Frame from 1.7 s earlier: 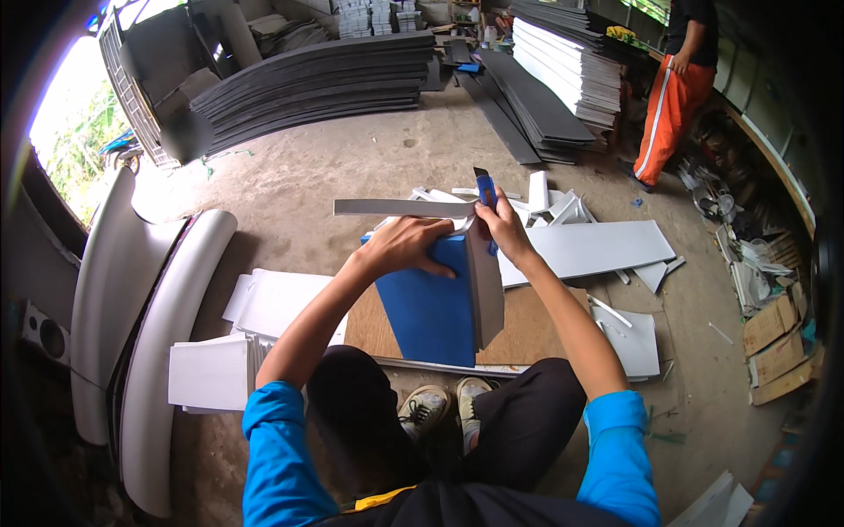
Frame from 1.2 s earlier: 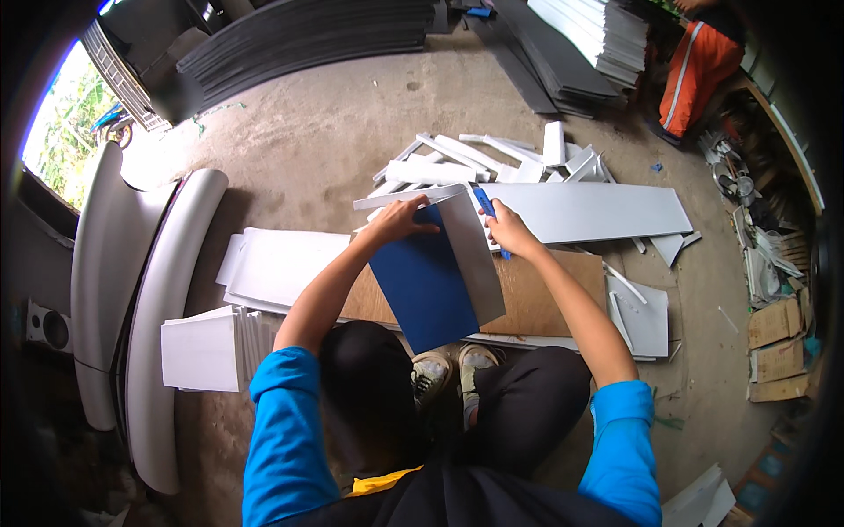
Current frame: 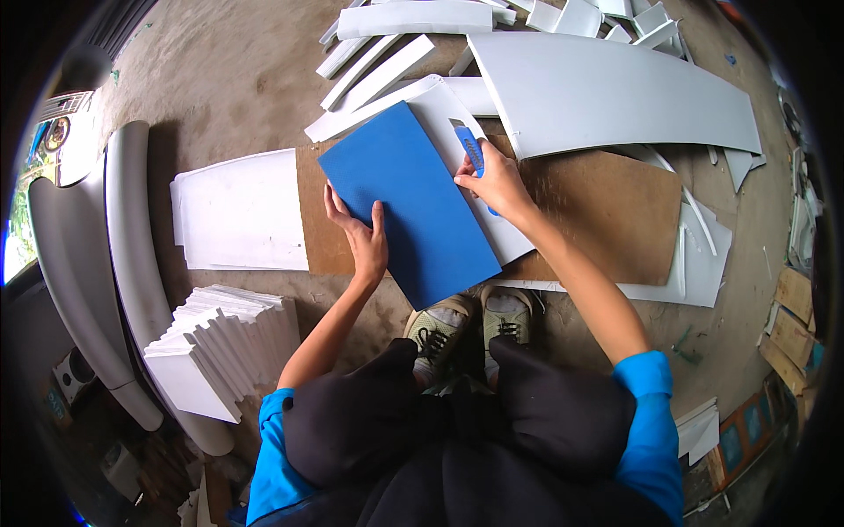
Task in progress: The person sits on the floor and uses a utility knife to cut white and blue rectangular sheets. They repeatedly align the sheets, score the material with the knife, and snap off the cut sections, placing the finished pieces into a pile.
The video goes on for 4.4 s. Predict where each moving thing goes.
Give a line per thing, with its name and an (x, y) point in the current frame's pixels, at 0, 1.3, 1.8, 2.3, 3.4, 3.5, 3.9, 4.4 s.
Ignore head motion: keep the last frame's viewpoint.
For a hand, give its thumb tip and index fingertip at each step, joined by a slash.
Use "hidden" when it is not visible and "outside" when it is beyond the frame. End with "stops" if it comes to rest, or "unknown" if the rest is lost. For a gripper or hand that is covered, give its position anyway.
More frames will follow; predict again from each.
blue utility knife: (472, 152) (473, 148) (475, 148) (428, 113) (467, 199) (477, 218) (500, 266) (592, 101)
white rectangular foam panel: (462, 165) (470, 156) (470, 156) (470, 156) (470, 156) (470, 156) (470, 156) (504, 137)
left hand: (379, 203)/(324, 188) (379, 201)/(331, 186) (379, 201)/(337, 185) (388, 116)/(379, 103) (398, 105)/(389, 118) (398, 105)/(388, 117) (396, 102)/(387, 112) (366, 33)/(360, 44)
right hand: (458, 176)/(470, 161) (457, 174)/(470, 162) (457, 174)/(470, 162) (434, 124)/(446, 122) (479, 216)/(483, 212) (490, 237)/(492, 232) (515, 285)/(517, 279) (552, 119)/(576, 101)

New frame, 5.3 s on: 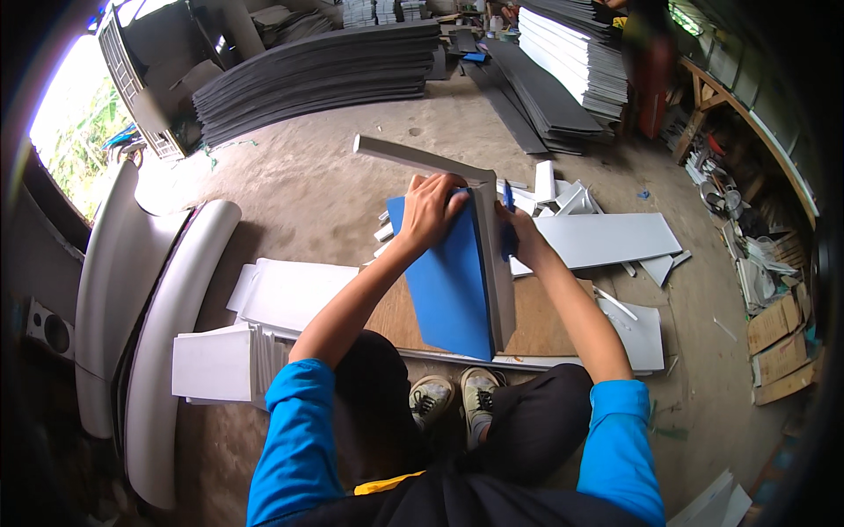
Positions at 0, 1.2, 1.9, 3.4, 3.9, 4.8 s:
blue rectangular template sheet: (446, 279) (412, 266) (382, 267) stops
blue utility knife: (508, 208) (597, 201) (531, 199) (529, 219) (516, 281) (493, 286)
white rectangular foam panel: (494, 270) (539, 208) (460, 251) (440, 261) (458, 273) (447, 287)
left hand: (469, 195)/(458, 186) (379, 222)/(358, 223) (467, 207)/(455, 180) (456, 228)/(447, 206) (474, 241)/(473, 217) (471, 256)/(469, 239)
right hand: (496, 204)/(487, 214) (585, 186)/(588, 195) (513, 193)/(524, 198) (537, 233)/(544, 236) (514, 297)/(522, 292) (491, 298)/(499, 302)

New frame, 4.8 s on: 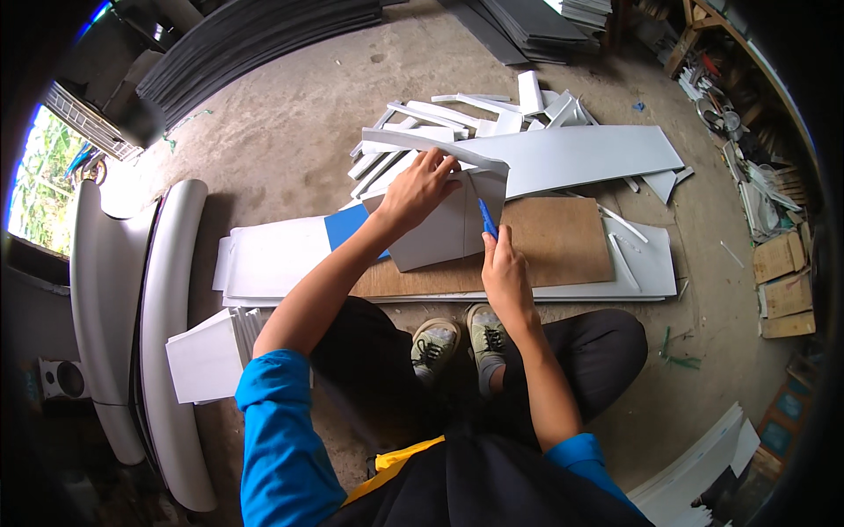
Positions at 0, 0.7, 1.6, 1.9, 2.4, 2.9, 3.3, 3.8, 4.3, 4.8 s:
blue utility knife: (488, 220) (479, 208) (478, 200) (478, 203) (472, 193) (474, 193) (471, 194) (471, 208) (459, 203) (456, 227)
white rectangular foam panel: (435, 224) (436, 224) (436, 224) (437, 225) (437, 226) (434, 227) (434, 231) (434, 231) (420, 220) (416, 225)
right hand: (487, 235)/(497, 238) (479, 223)/(492, 225) (479, 215)/(490, 217) (477, 221)/(490, 224) (473, 208)/(484, 206) (475, 206)/(488, 205) (480, 209)/(484, 203) (469, 216)/(478, 212) (459, 214)/(469, 210) (457, 237)/(463, 232)

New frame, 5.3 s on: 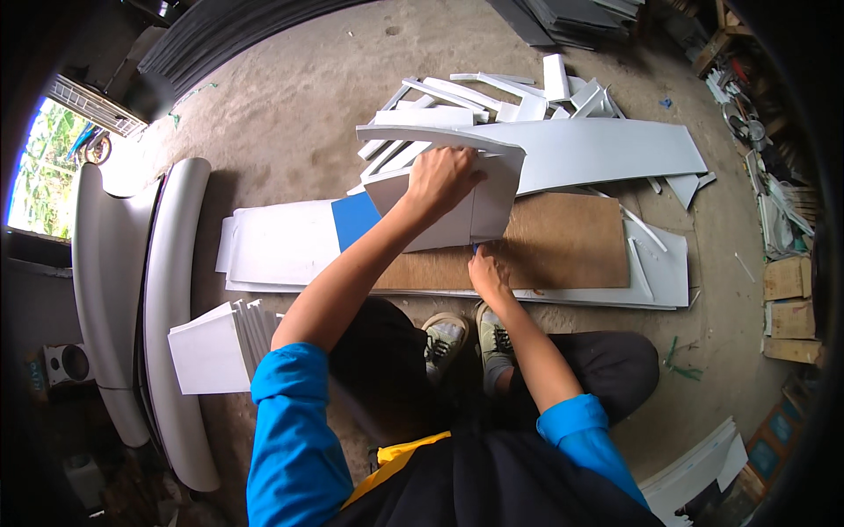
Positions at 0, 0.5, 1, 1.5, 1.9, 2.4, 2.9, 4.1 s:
blue utility knife: (476, 248) (473, 245) (567, 172) (565, 224) (548, 256) stops
white rectangular foam panel: (435, 215) (426, 219) (433, 172) (459, 181) (461, 213) (296, 267) (188, 353) (202, 351)
L-shaped white foam offcut: hidden (479, 187) (400, 116) (417, 145) (429, 168) stops
left hand: (486, 175)/(466, 163) (466, 162)/(447, 149) (367, 123)/(359, 139) (389, 140)/(390, 158) (380, 179)/(395, 192) (247, 333)/(236, 317) (202, 374)/(194, 382) (486, 201)/(471, 195)
right hand: (473, 262)/(482, 247) (474, 262)/(480, 255) (562, 168)/(567, 169) (556, 217)/(565, 209) (524, 181)/(523, 184) (346, 193)/(345, 191) (211, 324)/(214, 315) (555, 206)/(559, 203)

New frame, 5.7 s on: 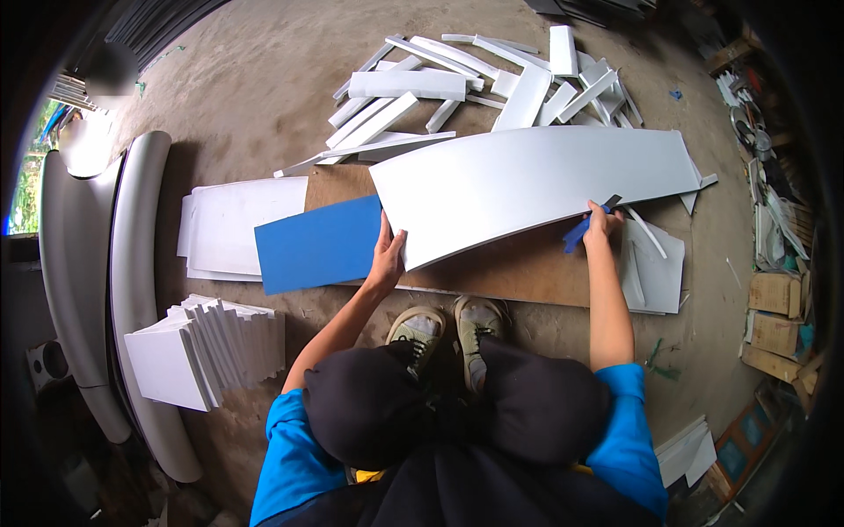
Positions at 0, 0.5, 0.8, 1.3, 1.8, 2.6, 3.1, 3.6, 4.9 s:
blue rectangular template sheet: (320, 245) (320, 245) (320, 245) (320, 245) (320, 245) (297, 259) (341, 207) (449, 250) (458, 236)
blue utility knife: (588, 225) (608, 257) (585, 311) (580, 312) (583, 260) (475, 225) (467, 208) (611, 218) (556, 216)
long white foam sheet: (534, 182) (548, 197) (552, 222) (544, 221) (536, 220) (552, 213) stops
left hand: (393, 234)/(378, 212) (390, 222)/(381, 201) (388, 224)/(377, 206) (387, 236)/(376, 218) (407, 251)/(383, 220) (267, 286)/(244, 287) (273, 250)/(290, 243) (351, 229)/(361, 223) (396, 252)/(391, 226)
right hand: (576, 198)/(603, 205) (611, 235)/(642, 238) (593, 284)/(608, 292) (591, 286)/(607, 297) (574, 241)/(593, 233) (361, 241)/(369, 208) (473, 217)/(487, 189) (595, 211)/(600, 212) (525, 241)/(547, 221)

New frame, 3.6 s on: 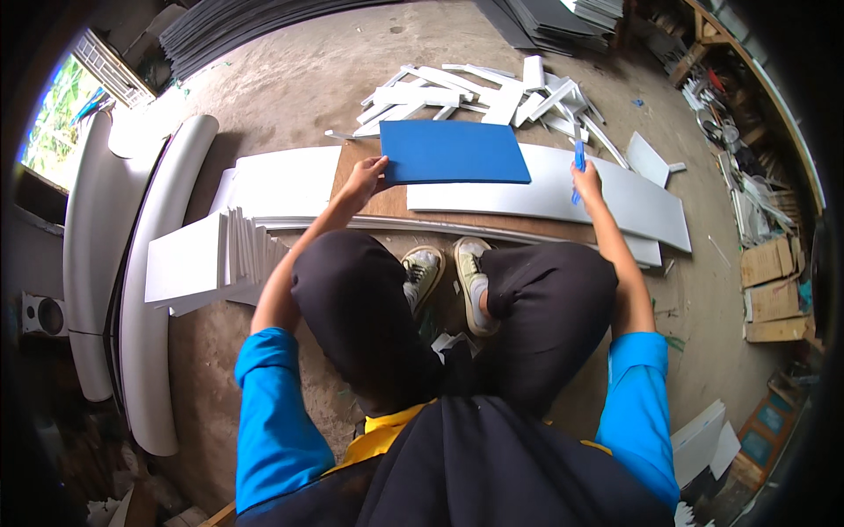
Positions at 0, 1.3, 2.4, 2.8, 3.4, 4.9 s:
blue rectangular template sheet: (452, 153) (462, 177) (460, 177) (465, 181) (473, 180) (472, 180)
blue utility knife: (579, 161) (539, 173) stops
left hand: (385, 155)/(392, 160) (414, 198)/(411, 180) (413, 196)/(412, 176) (435, 211)/(411, 180) (418, 227)/(408, 179) (432, 227)/(420, 181)
right hand: (569, 164)/(575, 169) (518, 198)/(535, 182) (515, 196)/(538, 180) (521, 202)/(538, 186) (519, 197)/(528, 174) (516, 197)/(525, 176)

